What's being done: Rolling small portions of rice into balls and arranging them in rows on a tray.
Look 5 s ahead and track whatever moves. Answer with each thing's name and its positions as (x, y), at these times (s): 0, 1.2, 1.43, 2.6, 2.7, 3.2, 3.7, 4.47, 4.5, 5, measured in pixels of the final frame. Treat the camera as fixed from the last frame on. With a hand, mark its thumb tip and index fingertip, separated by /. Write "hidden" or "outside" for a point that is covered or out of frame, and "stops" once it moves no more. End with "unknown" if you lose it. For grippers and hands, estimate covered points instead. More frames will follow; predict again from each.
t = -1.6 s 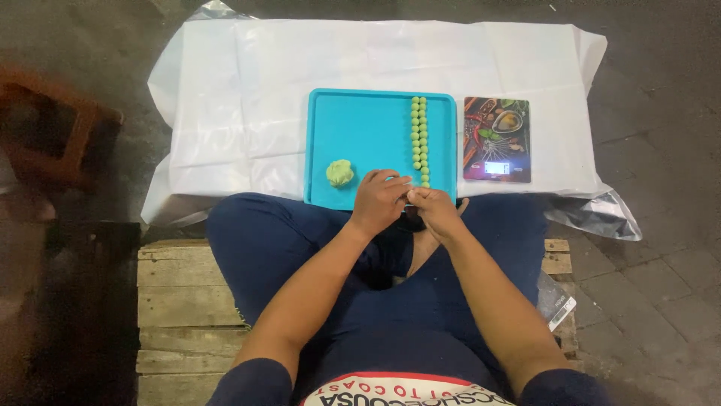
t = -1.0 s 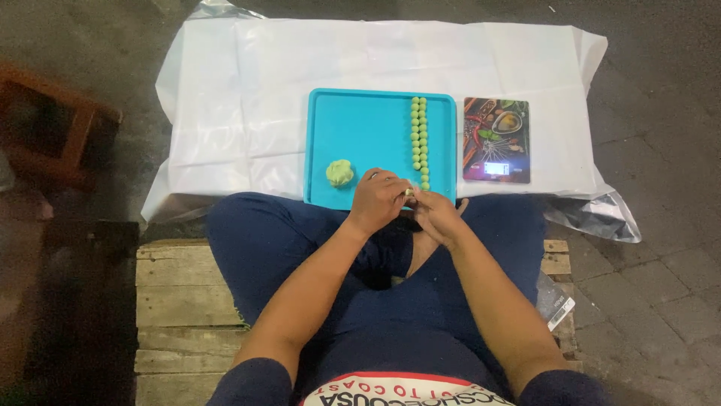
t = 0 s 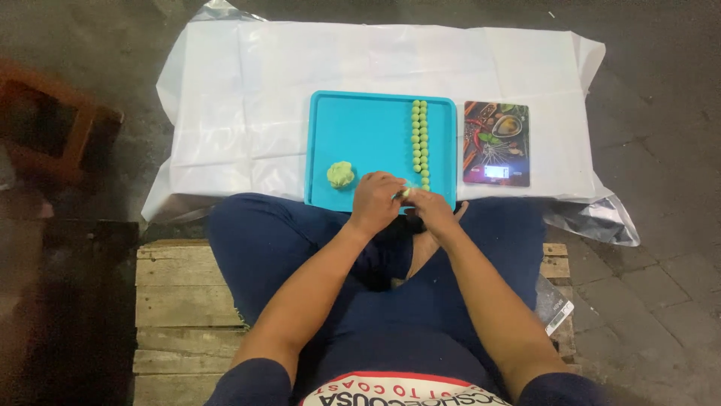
left hand: (401, 196)/(403, 190) (409, 195)/(413, 191) (398, 195)/(409, 188) (379, 168)/(435, 185) (377, 201)/(430, 185) (359, 191)/(410, 168) (366, 237)/(390, 168) (343, 209)/(362, 174) (343, 197)/(368, 166) (352, 258)/(354, 198)
right hand: (398, 203)/(396, 195) (406, 190)/(400, 206) (403, 191)/(400, 196) (378, 229)/(394, 171) (368, 234)/(396, 160) (363, 230)/(384, 163) (365, 243)/(377, 183) (357, 256)/(363, 196) (353, 264)/(360, 201) (362, 238)/(377, 182)

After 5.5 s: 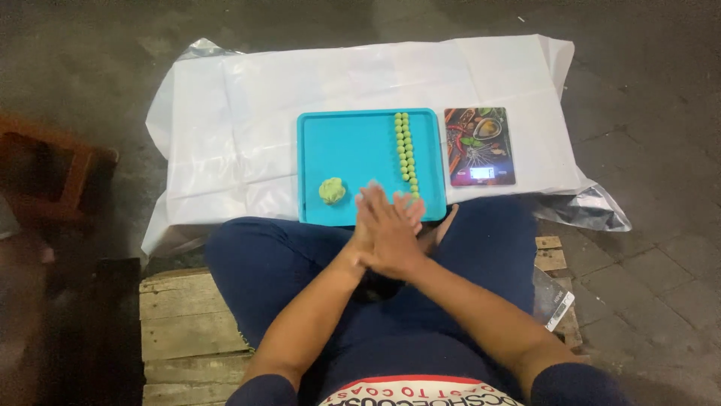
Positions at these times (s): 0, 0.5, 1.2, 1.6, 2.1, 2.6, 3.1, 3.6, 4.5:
left hand: (352, 256)/(355, 196) (350, 241)/(366, 177) (354, 259)/(356, 198) (369, 229)/(400, 197) (375, 182)/(408, 215) (369, 186)/(422, 197) (347, 178)/(411, 181) (347, 180)/(400, 178) (353, 227)/(355, 194)
right hand: (355, 247)/(363, 192) (360, 231)/(375, 178) (361, 241)/(371, 189) (365, 224)/(381, 175) (379, 213)/(397, 168) (368, 231)/(384, 179) (367, 244)/(378, 192) (364, 241)/(366, 197) (362, 249)/(369, 199)

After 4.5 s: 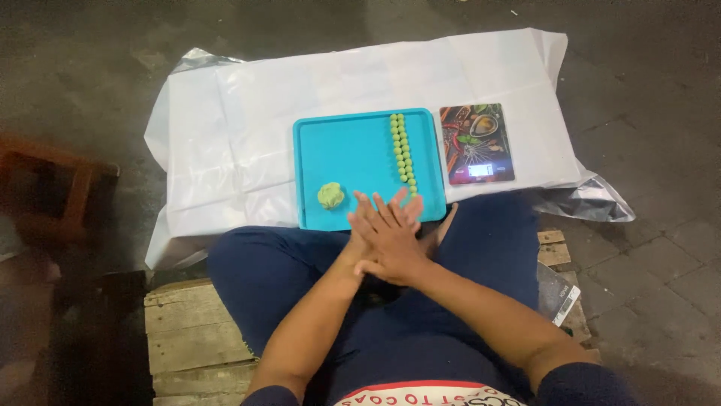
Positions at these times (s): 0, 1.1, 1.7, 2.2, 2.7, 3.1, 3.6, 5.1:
left hand: (349, 233)/(349, 199) (342, 260)/(350, 201) (332, 209)/(371, 175) (344, 243)/(360, 201) (329, 228)/(354, 184) (364, 213)/(404, 197) (358, 205)/(404, 193) (350, 184)/(402, 185)
right hand: (360, 254)/(364, 203) (356, 268)/(357, 205) (355, 266)/(353, 209) (355, 269)/(359, 204) (352, 269)/(354, 207) (361, 236)/(377, 177) (362, 235)/(375, 178) (360, 243)/(368, 187)

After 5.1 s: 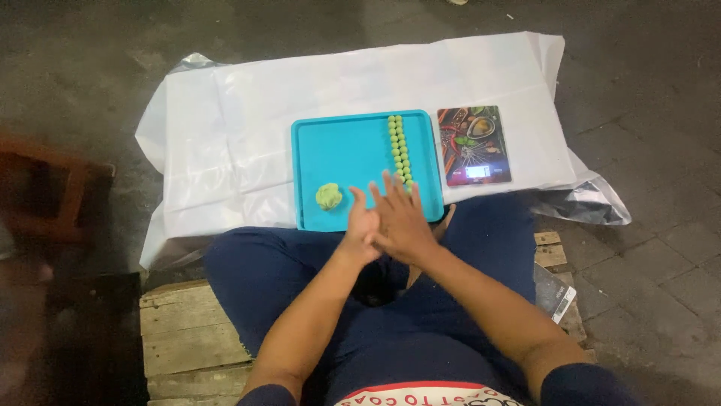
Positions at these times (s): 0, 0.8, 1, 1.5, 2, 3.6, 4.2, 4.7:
left hand: (350, 184)/(402, 186) (338, 248)/(360, 183) (340, 187)/(397, 180) (333, 206)/(373, 173) (347, 245)/(360, 188) (355, 216)/(377, 175) (340, 253)/(357, 188) (356, 244)/(368, 189)
right hand: (360, 243)/(368, 188) (348, 269)/(353, 203) (356, 256)/(363, 198) (352, 270)/(352, 209) (350, 267)/(353, 203) (346, 280)/(348, 210) (348, 274)/(348, 209) (357, 248)/(363, 189)

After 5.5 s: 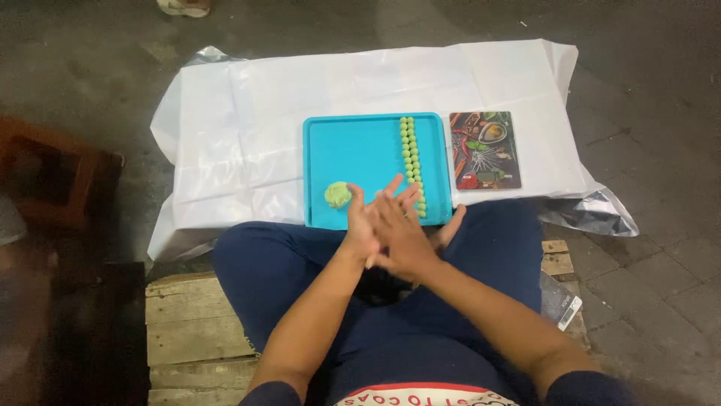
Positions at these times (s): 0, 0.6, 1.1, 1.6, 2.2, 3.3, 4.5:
large lump of green rice dough: (337, 195) (337, 195) (337, 195) (337, 195) (337, 195) (337, 195) (345, 183)
small green rice ball: hidden hidden hidden (383, 208) (383, 221) (411, 187) (414, 187)
left hand: (349, 185)/(402, 177) (363, 182)/(410, 185) (366, 199)/(400, 176) (345, 178)/(403, 172) (346, 181)/(404, 173) (324, 169)/(357, 158) (353, 191)/(339, 180)
right hand: (363, 265)/(363, 207) (368, 238)/(377, 185) (370, 238)/(376, 181) (400, 209)/(391, 188) (384, 228)/(383, 216) (410, 191)/(413, 184) (397, 228)/(394, 222)

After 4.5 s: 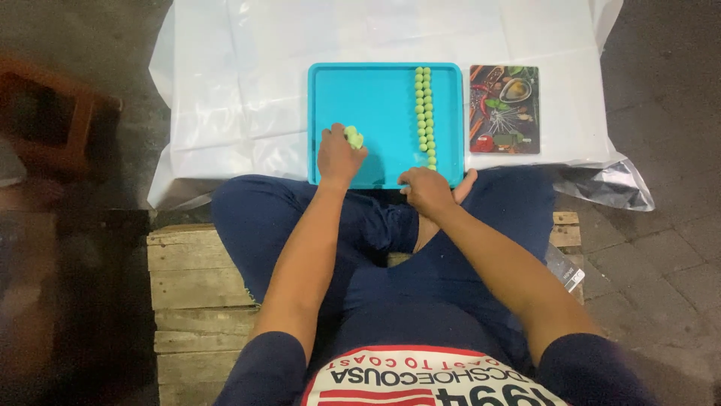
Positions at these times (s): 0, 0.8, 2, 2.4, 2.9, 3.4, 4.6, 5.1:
large lump of green rice dough: (350, 139) (361, 139) (381, 154) (381, 158) (354, 141) (351, 140) (345, 138) hidden
small piece of green rice dough: hidden hidden hidden (392, 165) (424, 162) (497, 115) (498, 125) (498, 125)
left hand: (359, 149)/(344, 135) (381, 129)/(371, 146) (388, 163)/(382, 158) (385, 174)/(386, 158) (364, 152)/(346, 136) (354, 157)/(337, 133) (347, 151)/(329, 135) (342, 149)/(326, 130)
right hand: (403, 190)/(400, 183) (406, 189)/(403, 186) (388, 162)/(385, 145) (389, 166)/(391, 158) (423, 157)/(427, 157) (503, 119)/(497, 114) (424, 187)/(428, 185) (434, 174)/(436, 169)

